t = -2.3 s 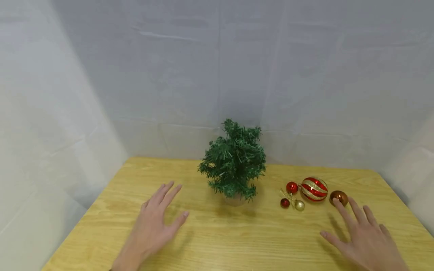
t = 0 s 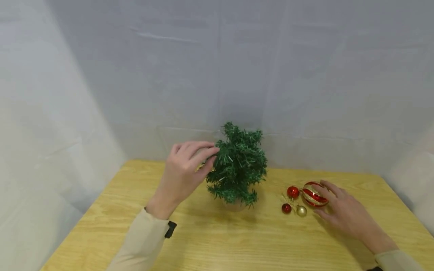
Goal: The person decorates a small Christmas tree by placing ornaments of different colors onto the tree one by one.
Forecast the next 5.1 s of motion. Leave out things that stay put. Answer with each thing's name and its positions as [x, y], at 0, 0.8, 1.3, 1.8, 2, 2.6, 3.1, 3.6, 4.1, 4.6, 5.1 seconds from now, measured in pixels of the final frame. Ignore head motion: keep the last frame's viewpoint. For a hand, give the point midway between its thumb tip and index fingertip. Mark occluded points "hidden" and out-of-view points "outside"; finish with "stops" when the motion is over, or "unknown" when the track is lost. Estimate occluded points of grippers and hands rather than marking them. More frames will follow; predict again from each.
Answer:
large red and gold striped ornament: [315, 194] [316, 195] [321, 191] [321, 189] [319, 189] [313, 190] [310, 191] [304, 195] [298, 195] [286, 197] [276, 198]
left hand: [211, 154] [210, 154] [210, 155] [210, 156] [210, 156] [211, 156] [211, 156] [211, 156] [211, 156] [212, 157] [231, 187]
right hand: [303, 196] [304, 195] [310, 192] [309, 191] [310, 190] [304, 193] [302, 195] [297, 199] [290, 200] [279, 202] [269, 206]

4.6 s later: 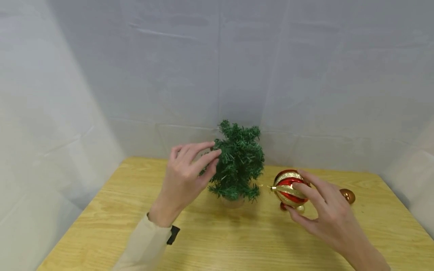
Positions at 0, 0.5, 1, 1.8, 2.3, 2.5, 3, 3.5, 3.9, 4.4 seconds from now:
large red and gold striped ornament: [292, 188] [283, 190] [280, 193] [282, 198] [284, 211] [284, 214] [282, 214] [266, 219] [254, 230] [264, 223]
left hand: [214, 156] [237, 185] [248, 193] [245, 192] [250, 199] [250, 200] [251, 203] stops
right hand: [285, 194] [276, 198] [274, 202] [271, 199] [261, 205] [259, 203] [258, 204] [258, 202] [256, 207] [250, 208]

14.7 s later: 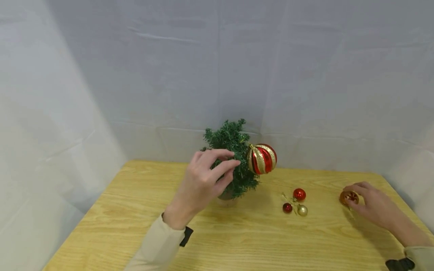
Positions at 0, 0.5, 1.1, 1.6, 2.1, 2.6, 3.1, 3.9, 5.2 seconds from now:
shiny copper ball ornament: [349, 199] [348, 201] [352, 206] [347, 201] [343, 199] [339, 198] [329, 198] [320, 196] [291, 201]
left hand: [229, 165] [227, 161] [227, 161] [227, 160] [226, 160] [227, 158] [226, 156] [226, 157] [237, 204]
right hand: [334, 196] [337, 197] [337, 204] [332, 200] [325, 199] [324, 198] [315, 198] [315, 196] [285, 204]

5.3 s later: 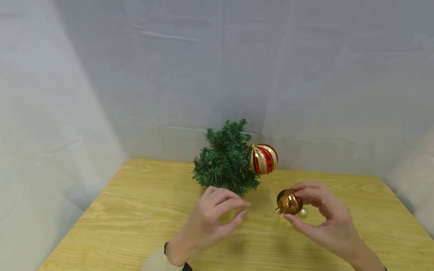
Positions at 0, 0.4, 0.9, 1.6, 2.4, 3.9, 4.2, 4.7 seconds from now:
shiny copper ball ornament: [290, 202] [284, 205] [282, 208] [282, 209] [284, 221] [250, 217] [246, 204] [237, 185]
left hand: [241, 207] [251, 215] [255, 221] [259, 223] [249, 215] [240, 206] [234, 191] [226, 172]
right hand: [284, 204] [279, 208] [277, 211] [278, 214] [261, 217] [253, 204] [248, 191] [239, 172]

